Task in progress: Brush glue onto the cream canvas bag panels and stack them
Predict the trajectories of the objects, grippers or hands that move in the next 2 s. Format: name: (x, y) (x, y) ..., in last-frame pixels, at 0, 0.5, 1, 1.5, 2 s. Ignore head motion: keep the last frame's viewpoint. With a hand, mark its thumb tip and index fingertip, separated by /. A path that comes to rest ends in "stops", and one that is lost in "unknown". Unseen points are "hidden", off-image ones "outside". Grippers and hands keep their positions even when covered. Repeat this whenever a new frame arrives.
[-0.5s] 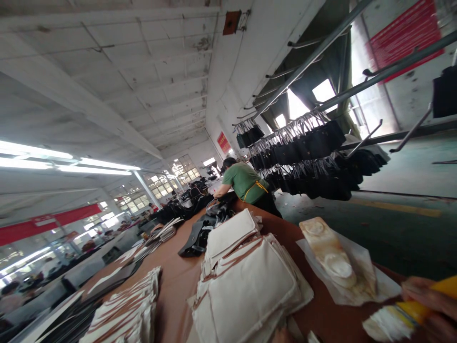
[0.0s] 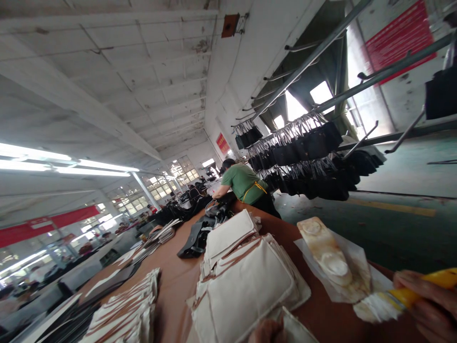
yellow-handled glue brush: hidden (386, 294) (350, 316) (344, 317) (364, 328)

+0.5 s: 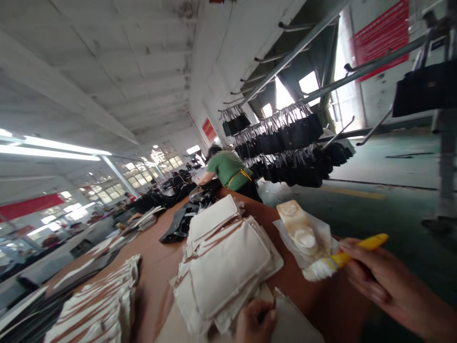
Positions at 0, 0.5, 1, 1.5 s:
yellow-handled glue brush: (343, 258) (313, 279) (308, 280) (323, 286)
cream canvas bag panel: (291, 324) outside outside outside
left hand: (279, 312)/(278, 318) (286, 317)/(289, 323) (293, 326)/(295, 329) outside
right hand: (344, 246)/(356, 268) (304, 269)/(310, 281) (303, 269)/(309, 283) (314, 275)/(321, 286)

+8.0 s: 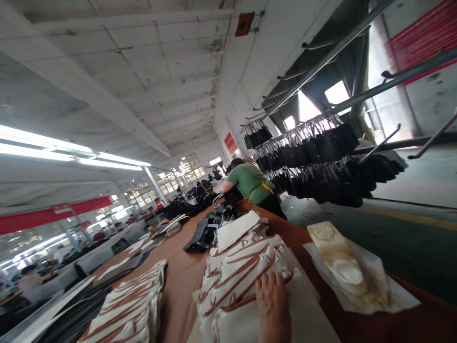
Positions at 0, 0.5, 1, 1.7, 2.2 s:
yellow-handled glue brush: hidden hidden outside (361, 257) (377, 266)
cream canvas bag panel: (275, 314) (282, 336) (294, 319) (298, 303) (297, 309)
left hand: (281, 289)/(282, 284) (274, 316)/(279, 320) (285, 293)/(285, 283) (289, 280)/(290, 284) (295, 288)/(294, 290)

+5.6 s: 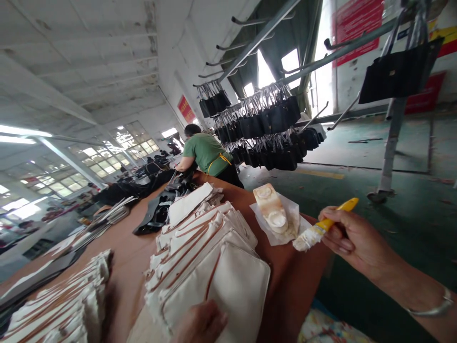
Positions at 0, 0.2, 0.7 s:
yellow-handled glue brush: (325, 225) (311, 227) (274, 235)
right hand: (323, 213)/(331, 225) (310, 217)/(318, 229) (269, 225)/(274, 231)

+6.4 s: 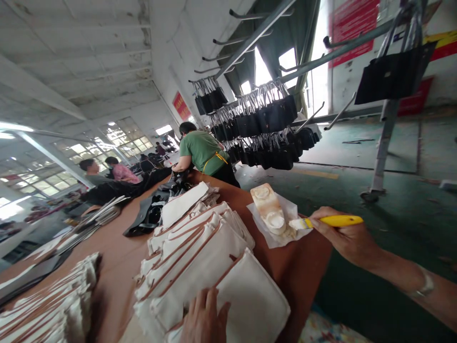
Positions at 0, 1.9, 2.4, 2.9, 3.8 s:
yellow-handled glue brush: (323, 222) (325, 230) (281, 213) (289, 227) (302, 237)
cream canvas bag panel: (241, 305) hidden (262, 302) (266, 303) (267, 316)
right hand: (316, 221)/(311, 224) (317, 231)/(313, 232) (278, 216)/(277, 218) (289, 230)/(285, 231) (301, 227)/(304, 232)

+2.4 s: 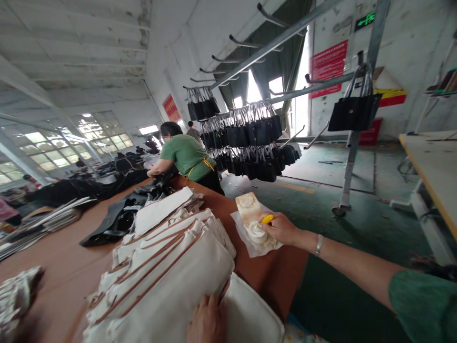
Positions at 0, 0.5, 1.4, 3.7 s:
yellow-handled glue brush: (264, 222) (271, 237) (282, 246) (301, 285)
cream canvas bag panel: (239, 319) (244, 320) (244, 333) hidden
left hand: (220, 301)/(221, 303) (225, 309)/(222, 306) (239, 292)/(240, 295) unknown
right hand: (261, 225)/(260, 227) (271, 240)/(267, 240) (282, 236)/(284, 241) (289, 267)/(292, 269)

